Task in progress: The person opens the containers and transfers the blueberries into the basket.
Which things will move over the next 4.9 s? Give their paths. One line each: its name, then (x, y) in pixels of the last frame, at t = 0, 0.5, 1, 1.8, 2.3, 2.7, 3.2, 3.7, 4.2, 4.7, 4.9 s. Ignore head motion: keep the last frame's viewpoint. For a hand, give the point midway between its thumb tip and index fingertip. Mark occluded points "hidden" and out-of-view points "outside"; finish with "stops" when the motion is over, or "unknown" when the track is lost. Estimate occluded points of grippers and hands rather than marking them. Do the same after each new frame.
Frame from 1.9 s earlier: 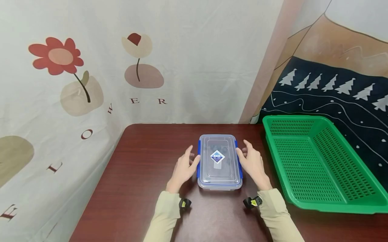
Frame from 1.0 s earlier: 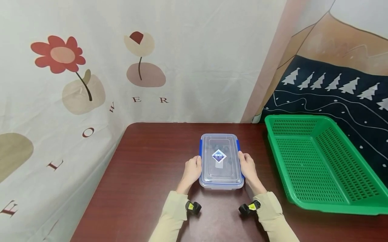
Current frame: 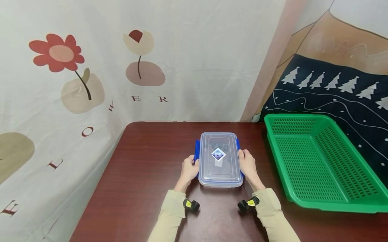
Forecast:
clear plastic lid with diamond label: (220, 158) (218, 158) (218, 157) (219, 157) (218, 152) (207, 151) (180, 148) (165, 149) (164, 154) (167, 157) (167, 157)
left hand: (194, 161) (193, 160) (191, 158) (196, 155) (195, 151) (183, 149) (156, 148) (141, 148) (141, 152) (145, 154) (145, 155)
right hand: (235, 154) (237, 155) (237, 155) (232, 154) (231, 150) (220, 146) (193, 144) (176, 147) (173, 153) (177, 156) (177, 157)

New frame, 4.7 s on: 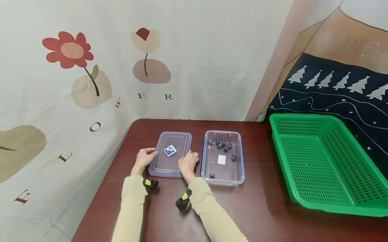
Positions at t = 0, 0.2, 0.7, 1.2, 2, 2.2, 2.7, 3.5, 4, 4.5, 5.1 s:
blueberry: (212, 175) (212, 175) (212, 175) (212, 175) (212, 175) (212, 175) (211, 175) (215, 164) (225, 150) (250, 130) (285, 121)
left hand: (149, 151) (150, 152) (152, 146) (175, 147) (198, 156) stops
right hand: (181, 154) (181, 154) (176, 146) (199, 153) (205, 170) (205, 172) (206, 177) (210, 165) (220, 149) (246, 129) (280, 120)

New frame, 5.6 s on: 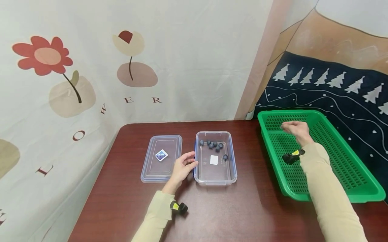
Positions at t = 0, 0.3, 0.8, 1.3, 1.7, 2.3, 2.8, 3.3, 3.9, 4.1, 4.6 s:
blueberry: (283, 127) (282, 130) (271, 132) stops
right hand: (277, 124) (277, 128) (275, 119) (262, 112) (247, 116) (226, 130) (215, 141) (212, 149) (214, 151) stops

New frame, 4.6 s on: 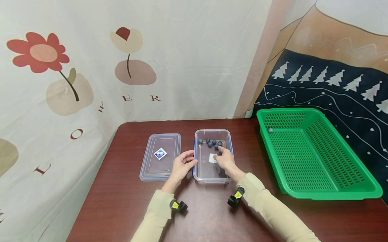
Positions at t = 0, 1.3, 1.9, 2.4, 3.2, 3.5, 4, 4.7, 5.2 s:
blueberry: hidden (211, 155) (210, 154) (211, 143) (233, 126) (251, 120) (278, 117) (289, 122) (281, 135)
right hand: (212, 151) (207, 157) (206, 157) (207, 144) (229, 125) (248, 119) (273, 117) (284, 120) (283, 121)

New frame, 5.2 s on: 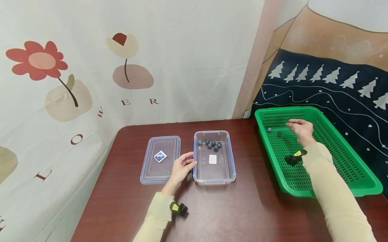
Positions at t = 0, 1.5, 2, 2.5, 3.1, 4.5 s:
right hand: (281, 120) (224, 119) (210, 133) (207, 142) (208, 146) (206, 152)

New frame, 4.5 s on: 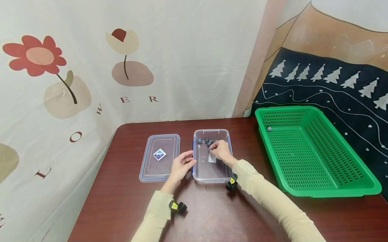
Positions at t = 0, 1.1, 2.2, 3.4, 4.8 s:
blueberry: (210, 149) (221, 132) (270, 121) (273, 137) (273, 137)
right hand: (205, 151) (216, 132) (266, 119) (277, 122) (225, 116)

